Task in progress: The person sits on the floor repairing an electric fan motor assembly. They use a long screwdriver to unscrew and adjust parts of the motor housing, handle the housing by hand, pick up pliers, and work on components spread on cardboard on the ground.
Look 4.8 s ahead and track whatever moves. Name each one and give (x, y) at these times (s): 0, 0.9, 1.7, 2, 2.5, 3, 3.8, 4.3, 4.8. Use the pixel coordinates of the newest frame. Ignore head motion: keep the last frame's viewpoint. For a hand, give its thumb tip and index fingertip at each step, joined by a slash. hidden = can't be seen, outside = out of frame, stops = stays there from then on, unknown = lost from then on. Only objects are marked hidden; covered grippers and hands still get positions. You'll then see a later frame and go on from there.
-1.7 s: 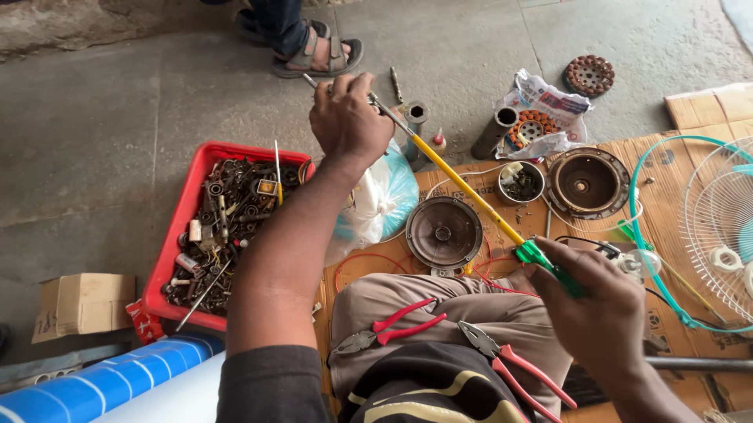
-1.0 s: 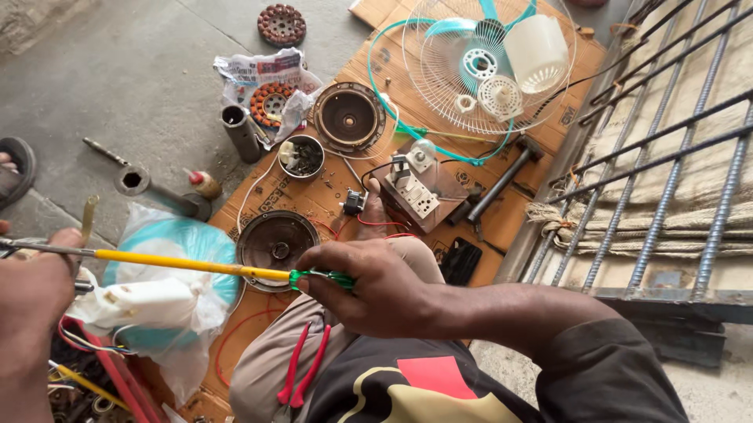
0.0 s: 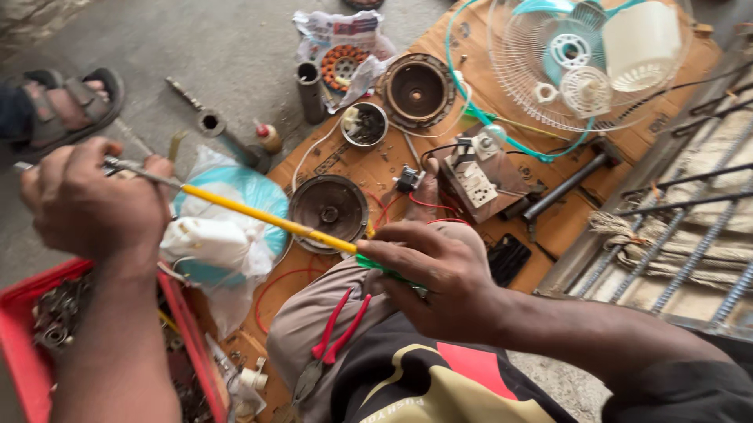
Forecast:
long yellow screwdriver with green handle: (265, 217) (293, 206) (289, 206) (293, 207) (281, 206) (277, 208) (280, 230) (285, 240) (278, 224)
metal fan motor with shaft: (104, 182) (124, 170) (116, 168) (113, 168) (119, 163) (118, 167) (115, 174) (110, 182) (114, 185)
left hand: (141, 179)/(118, 165) (169, 153)/(126, 142) (167, 152)/(125, 143) (168, 155)/(128, 148) (167, 151)/(128, 141) (166, 156)/(128, 144) (172, 172)/(130, 156) (162, 175)/(122, 166) unknown
right hand: (379, 277)/(364, 251) (401, 256)/(394, 235) (398, 255)/(395, 239) (401, 257)/(395, 241) (387, 254)/(383, 242) (383, 260)/(378, 236) (405, 315)/(408, 291) (425, 332)/(407, 317) (405, 312)/(390, 294)

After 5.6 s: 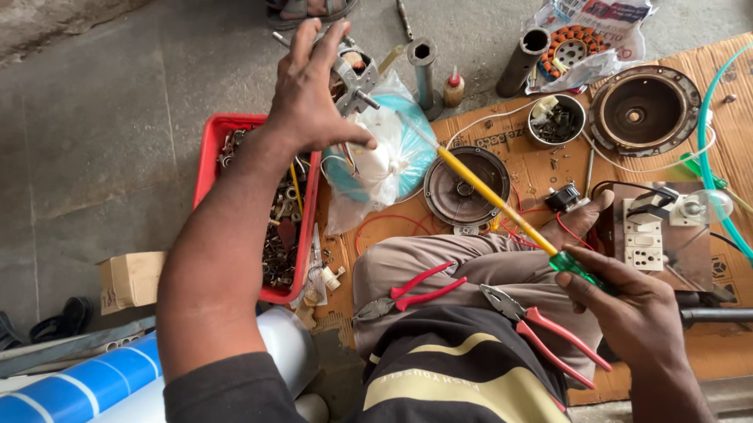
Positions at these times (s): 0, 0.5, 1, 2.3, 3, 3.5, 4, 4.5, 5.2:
long yellow screwdriver with green handle: (494, 199) (463, 206) (458, 201) (456, 189) (457, 182) (445, 182) (436, 191) (424, 191) (442, 180)
metal fan motor with shaft: (339, 78) (333, 77) (334, 77) (357, 62) (346, 64) (340, 67) (331, 69) stops
left hand: (368, 135)/(340, 20) (334, 124)/(336, 27) (331, 124)/(338, 25) (348, 89)/(355, 10) (348, 113)/(349, 14) (343, 106)/(346, 17) (336, 109)/(336, 21) (339, 113)/(330, 17) (333, 109)/(330, 24)
right hand: (568, 279)/(569, 249) (532, 275)/(534, 242) (526, 269)/(529, 239) (528, 244)/(527, 239) (522, 247)/(536, 230) (509, 248)/(526, 233) (503, 244)/(510, 251) (497, 250)/(500, 256) (504, 246)/(522, 232)

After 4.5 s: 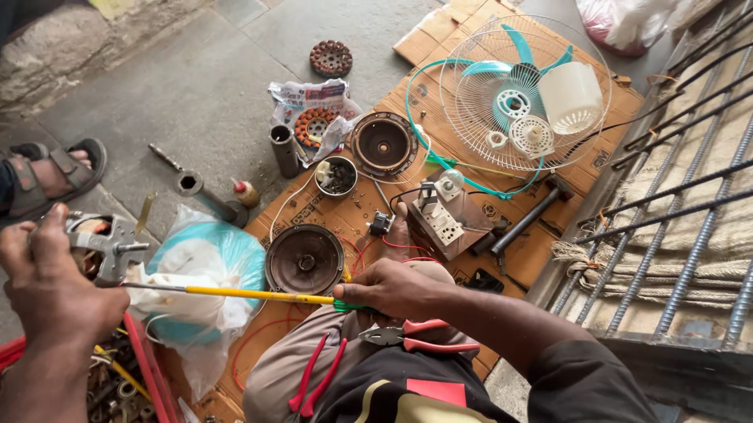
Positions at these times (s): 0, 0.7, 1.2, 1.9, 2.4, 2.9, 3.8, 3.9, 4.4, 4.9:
long yellow screwdriver with green handle: (253, 295) (254, 279) (257, 282) (251, 286) (254, 280) (253, 277) (253, 272) (257, 272) (260, 282) (255, 280)
right hand: (341, 299)/(350, 301) (335, 295)/(342, 275) (338, 276)/(356, 277) (335, 305)/(342, 280) (340, 292)/(344, 270) (331, 283)/(340, 263) (341, 288)/(343, 261) (344, 281)/(354, 266) (346, 278)/(364, 283) (342, 282)/(353, 280)

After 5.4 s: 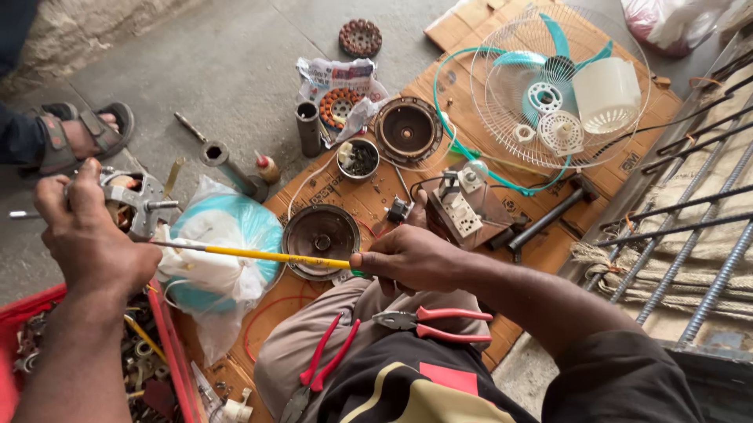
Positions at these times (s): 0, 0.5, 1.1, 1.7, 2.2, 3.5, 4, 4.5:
long yellow screwdriver with green handle: (277, 256) (278, 255) (279, 250) (300, 240) (308, 249) (316, 223) stops
metal fan motor with shaft: (120, 204) (118, 203) (124, 202) (139, 194) (131, 197) (141, 171) stops
left hand: (150, 241)/(88, 161) (155, 234)/(93, 159) (158, 232)/(98, 157) (153, 215)/(108, 152) (188, 212)/(105, 153) (177, 162)/(125, 134) stops
right hand: (358, 265)/(376, 271) (357, 271)/(375, 277) (360, 266)/(362, 246) (378, 254)/(382, 238) (382, 261)/(387, 253) (389, 242)/(393, 225) (386, 223)/(397, 230) (387, 228)/(392, 232)

